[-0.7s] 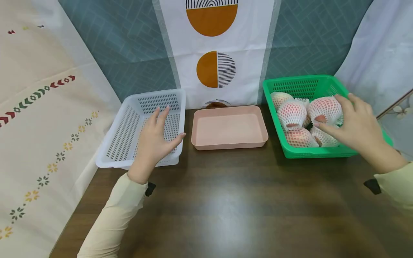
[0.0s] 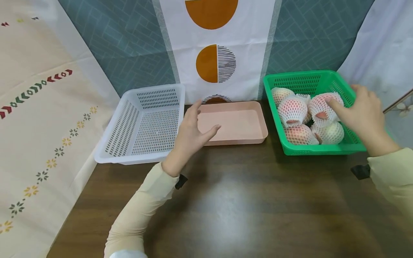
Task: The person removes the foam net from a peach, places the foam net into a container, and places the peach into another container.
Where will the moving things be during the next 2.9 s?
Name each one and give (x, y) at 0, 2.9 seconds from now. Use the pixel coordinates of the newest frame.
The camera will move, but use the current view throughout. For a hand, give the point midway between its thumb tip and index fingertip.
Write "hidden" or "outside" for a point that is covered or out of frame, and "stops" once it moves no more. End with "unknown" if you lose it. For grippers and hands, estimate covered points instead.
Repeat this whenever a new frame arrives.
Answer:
left hand: (208, 113) (282, 134)
right hand: (342, 91) (331, 96)

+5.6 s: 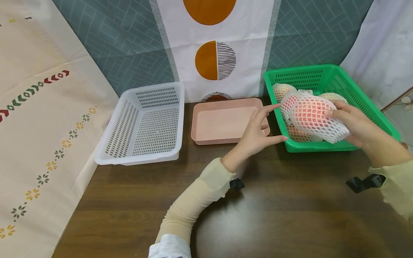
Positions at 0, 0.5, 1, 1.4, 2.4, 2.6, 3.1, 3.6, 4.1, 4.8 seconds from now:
red and yellow peach: (312, 115) (295, 135) (274, 144) (257, 142) (239, 143) (239, 143) (239, 138) (240, 140) (240, 141) (235, 141)
white foam net: (318, 119) (301, 139) (280, 146) (262, 144) (242, 144) (241, 143) (243, 138) stops
left hand: (282, 121) (286, 135) (269, 146) (251, 144) (234, 144) (234, 143) (230, 137) (223, 131) (223, 140) (226, 141)
right hand: (321, 107) (303, 125) (280, 135) (264, 132) (240, 142) (240, 142) (243, 138) stops

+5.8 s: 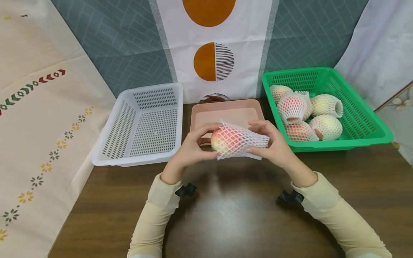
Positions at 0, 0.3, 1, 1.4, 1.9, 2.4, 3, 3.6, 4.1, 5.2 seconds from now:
red and yellow peach: (226, 140) (224, 140) (216, 139) (203, 131) (187, 122) (167, 117) (153, 124) (153, 137) (156, 143) (159, 144)
white foam net: (239, 140) (238, 142) (232, 143) (222, 136) (217, 126) (219, 111) (223, 107) (212, 113) (204, 119) (203, 124)
left hand: (219, 142) (216, 141) (208, 138) (195, 131) (180, 122) (160, 116) (148, 122) (149, 135) (153, 141) (158, 142)
right hand: (245, 136) (243, 140) (241, 136) (234, 127) (231, 116) (233, 108) (232, 109) (219, 115) (211, 121) (208, 132)

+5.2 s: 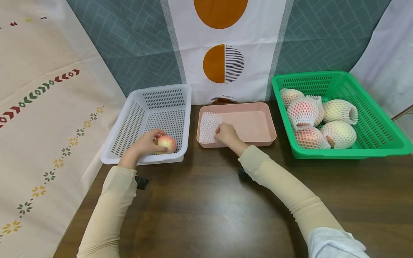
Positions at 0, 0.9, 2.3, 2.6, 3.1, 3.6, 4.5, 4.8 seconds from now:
left hand: (165, 142) (161, 134) (227, 112) (245, 109) (271, 116) (284, 127) (291, 133) (291, 133)
right hand: (215, 134) (221, 133) (281, 92) (295, 89) (309, 89) (316, 95) unknown

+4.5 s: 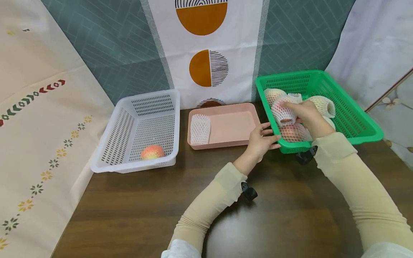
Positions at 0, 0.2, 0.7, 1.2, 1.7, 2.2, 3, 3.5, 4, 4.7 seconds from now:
pink and pale yellow peach: (284, 109) (284, 109) (284, 109) (284, 108) (285, 108) (286, 108) (288, 105) (285, 115) (274, 127) (252, 134)
white foam net: (284, 111) (284, 111) (284, 110) (284, 109) (284, 108) (285, 108) (286, 105) (283, 114) (272, 126) (250, 134)
left hand: (276, 130) (275, 129) (274, 129) (275, 129) (275, 129) (275, 129) (267, 125) (268, 119) (264, 129) (244, 138)

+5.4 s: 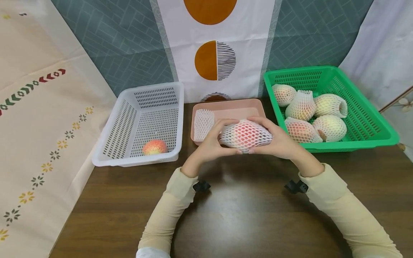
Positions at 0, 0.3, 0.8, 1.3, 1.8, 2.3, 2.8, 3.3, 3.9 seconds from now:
left hand: (238, 138) (236, 137) (236, 138) (229, 128) (220, 130) (223, 132) (224, 133) (226, 138) (225, 136)

